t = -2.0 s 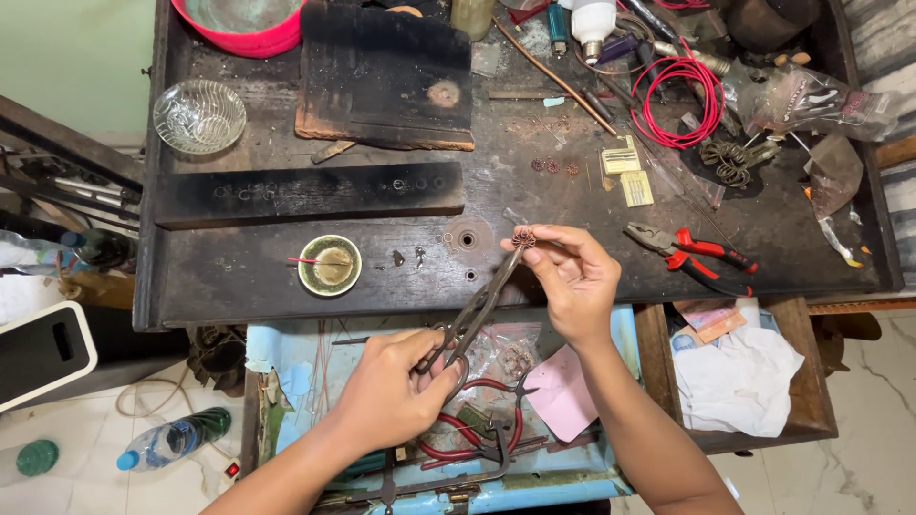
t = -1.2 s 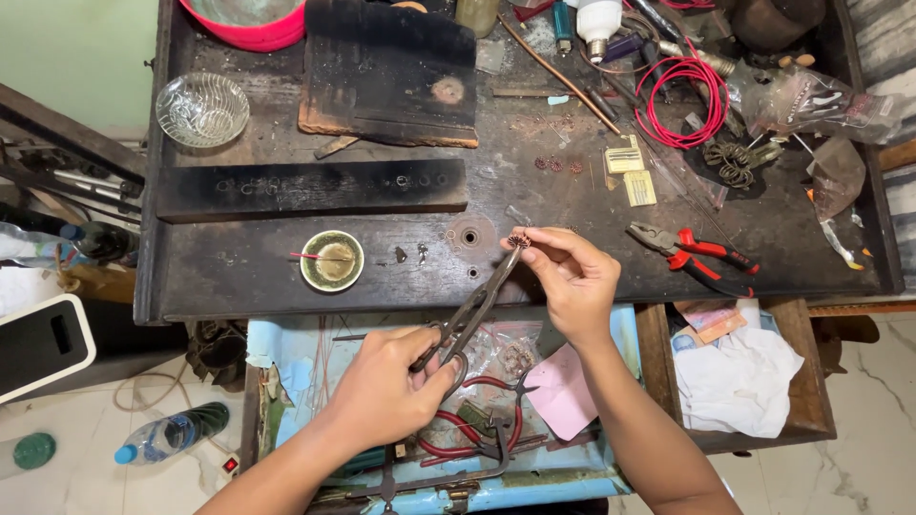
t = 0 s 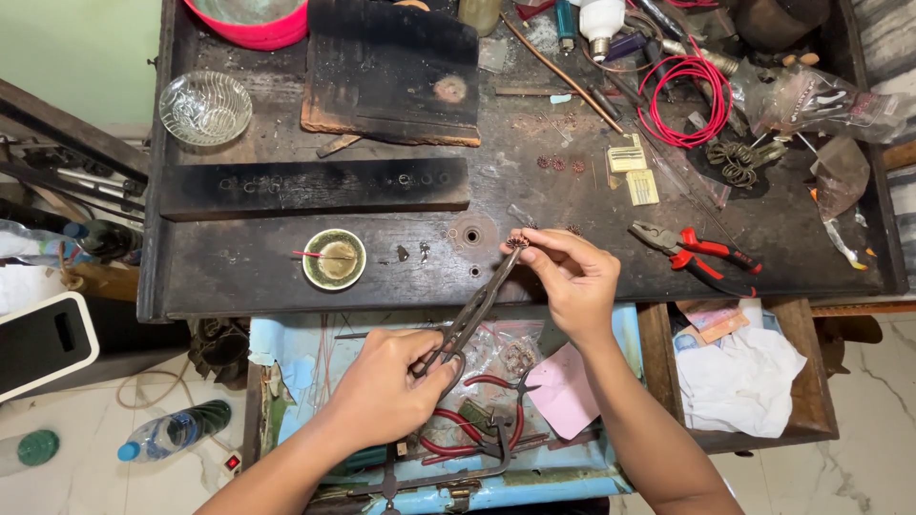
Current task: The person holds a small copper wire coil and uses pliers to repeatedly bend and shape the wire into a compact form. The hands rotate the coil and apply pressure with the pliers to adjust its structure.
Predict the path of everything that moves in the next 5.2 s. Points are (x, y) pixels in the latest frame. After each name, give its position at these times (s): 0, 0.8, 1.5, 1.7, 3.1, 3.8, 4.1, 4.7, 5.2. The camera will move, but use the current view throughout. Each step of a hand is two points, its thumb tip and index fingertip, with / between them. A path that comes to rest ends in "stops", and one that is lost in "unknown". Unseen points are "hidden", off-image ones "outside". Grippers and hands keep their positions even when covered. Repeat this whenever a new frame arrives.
long dark metal pliers with loop handles: (471, 316) (471, 318) (474, 315) (473, 314) (460, 300) (459, 298) (460, 297) (455, 289) (455, 288)
small copper wire coil: (518, 242) (518, 243) (522, 241) (521, 240) (526, 236) (521, 244) (528, 248) (537, 252) (540, 253)
left hand: (454, 360)/(417, 382) (448, 359)/(416, 382) (453, 359)/(426, 380) (453, 356)/(427, 380) (442, 349)/(429, 365) (443, 345)/(429, 363) (445, 345)/(439, 346) (442, 339)/(443, 333) (441, 337)/(444, 324)
right hand: (522, 252)/(523, 237) (523, 253)/(522, 238) (525, 250)/(525, 237) (525, 249)/(525, 237) (531, 248)/(532, 226) (527, 258)/(527, 236) (529, 262)/(535, 237) (537, 266)/(547, 239) (538, 270)/(553, 244)

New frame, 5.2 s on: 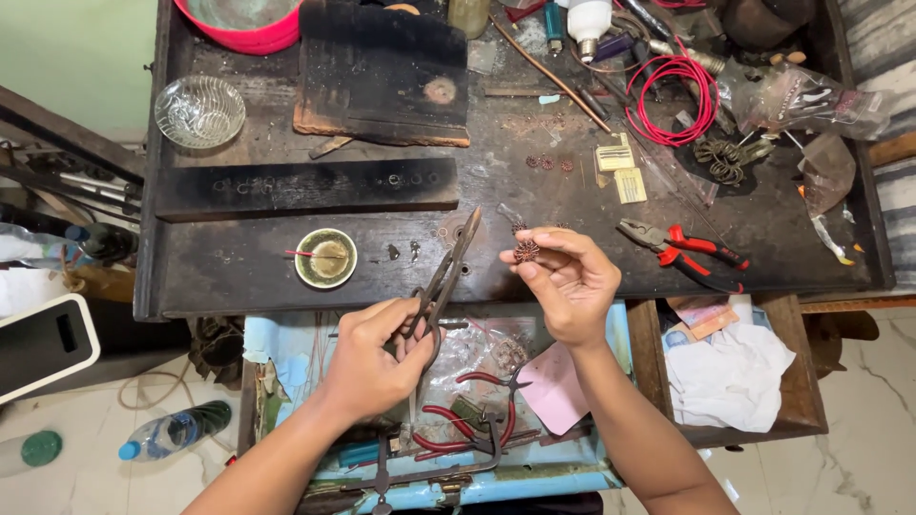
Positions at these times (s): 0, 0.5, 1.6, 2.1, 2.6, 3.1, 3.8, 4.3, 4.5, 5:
long dark metal pliers with loop handles: (442, 285) (458, 302) (467, 315) stops
left hand: (429, 333)/(432, 321) (438, 350)/(434, 338) (444, 363)/(419, 380) (444, 363)/(418, 384) (443, 360)/(440, 376) (442, 357)/(428, 374) (447, 362)/(427, 369) (445, 358)/(426, 368) (445, 358)/(423, 370) (443, 360)/(417, 373)
right hand: (523, 266)/(538, 241) (525, 260)/(537, 237) (521, 251)/(525, 239) (519, 250)/(520, 240) (518, 248)/(520, 240) (531, 244)/(534, 225) (532, 248)/(540, 232) (527, 249)/(530, 235) (525, 250)/(535, 228) (522, 248)/(525, 239)

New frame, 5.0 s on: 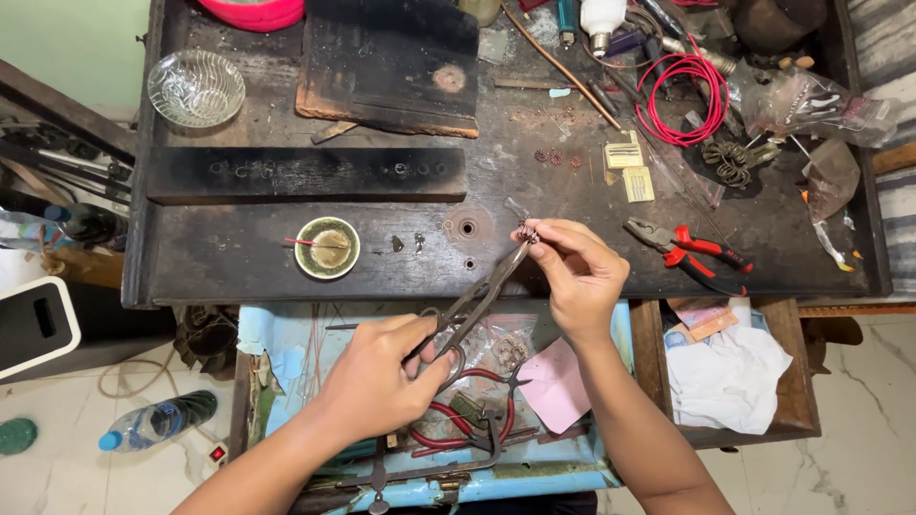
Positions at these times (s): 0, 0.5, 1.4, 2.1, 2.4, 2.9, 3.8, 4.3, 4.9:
left hand: (448, 356)/(421, 368) (447, 356)/(419, 373) (445, 356)/(419, 377) (446, 354)/(427, 378) (448, 355)/(429, 377) (449, 354)/(430, 374) (450, 348)/(442, 358) (451, 348)/(442, 353) (451, 350)/(438, 349)
right hand: (532, 243)/(537, 235) (529, 244)/(532, 234) (527, 245)/(530, 235) (528, 244)/(531, 236) (530, 243)/(532, 234) (532, 243)/(536, 234) (541, 244)/(551, 228) stops

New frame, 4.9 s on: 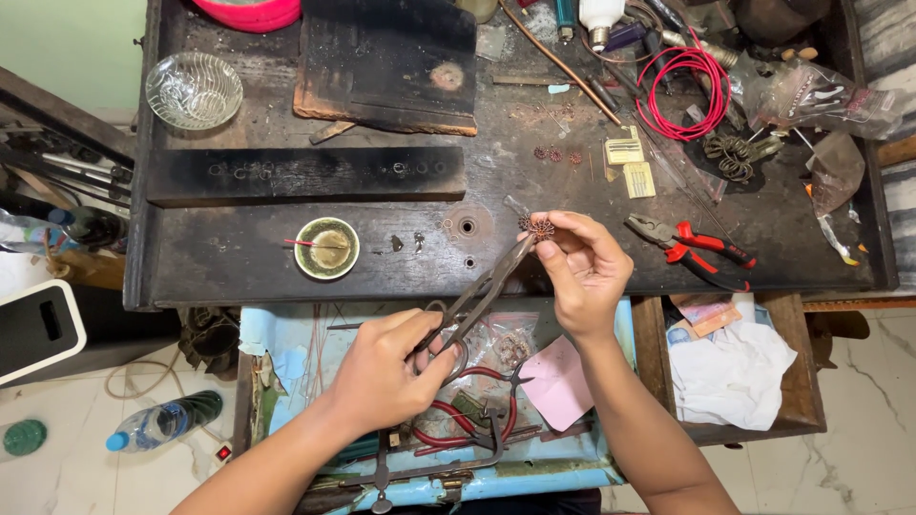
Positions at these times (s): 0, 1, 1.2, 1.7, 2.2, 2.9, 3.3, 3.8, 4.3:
small copper wire coil: (540, 229) (528, 233) (526, 233) (522, 234) (519, 234) (520, 234) (522, 235) (522, 233) (534, 227)
left hand: (452, 348)/(439, 348) (451, 355)/(427, 368) (451, 356)/(427, 370) (449, 359)/(422, 376) (447, 358)/(420, 378) (446, 354)/(422, 376) (442, 350)/(424, 377) (448, 351)/(423, 369) (452, 353)/(433, 369)
right hand: (544, 243)/(553, 220) (533, 243)/(539, 229) (532, 241)/(535, 228) (527, 239)/(528, 225) (525, 241)/(526, 229) (524, 241)/(529, 231) (527, 241)/(530, 232) (526, 241)/(531, 232) (540, 238)/(548, 216)

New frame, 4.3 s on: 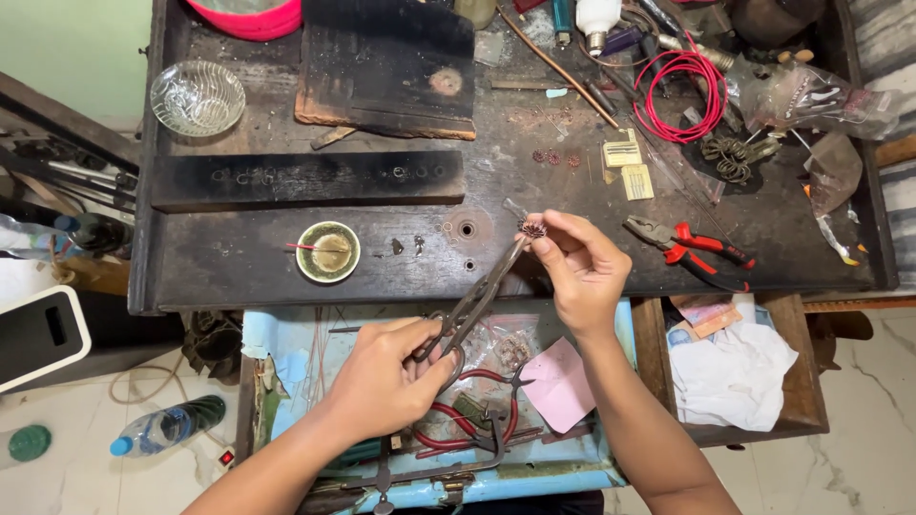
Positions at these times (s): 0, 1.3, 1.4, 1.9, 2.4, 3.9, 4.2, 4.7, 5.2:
left hand: (452, 355)/(433, 371) (450, 352)/(442, 341) (450, 352)/(440, 343) (450, 355)/(438, 344) (450, 356)/(433, 354) (448, 353)/(426, 371) (450, 353)/(426, 371) (450, 352)/(428, 373) (450, 348)/(432, 365)
right hand: (538, 241)/(546, 219) (537, 246)/(559, 232) (536, 247)/(558, 231) (538, 246)/(548, 230) (537, 245)/(547, 235) (531, 245)/(536, 234) stops

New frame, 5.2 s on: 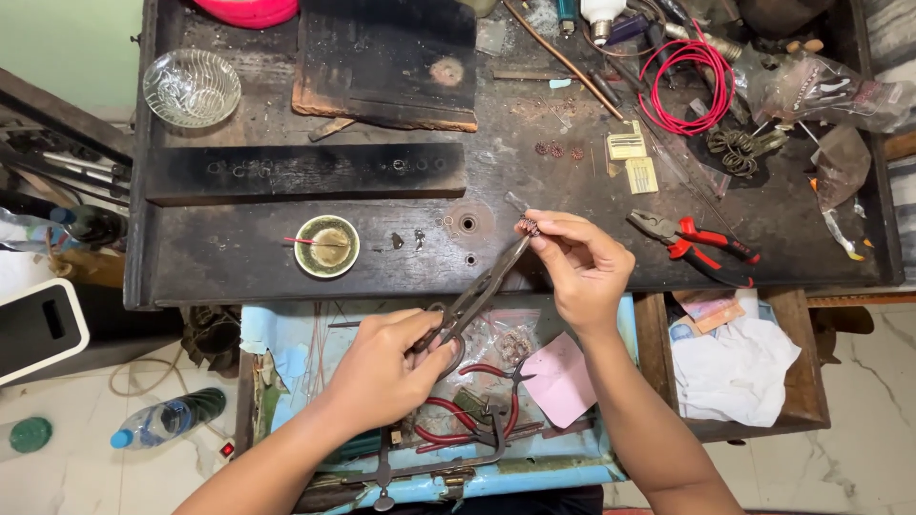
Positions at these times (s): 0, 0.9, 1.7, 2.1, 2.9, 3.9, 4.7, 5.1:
left hand: (451, 343)/(432, 360) (454, 343)/(445, 344) (452, 347)/(443, 330) (452, 348)/(445, 326) (450, 352)/(428, 360) (446, 354)/(418, 367) stops
right hand: (535, 238)/(540, 230) (547, 238)/(557, 219) (544, 240)/(550, 221) (542, 239)/(548, 225) (537, 240)/(539, 226) (526, 239)/(527, 223) stops

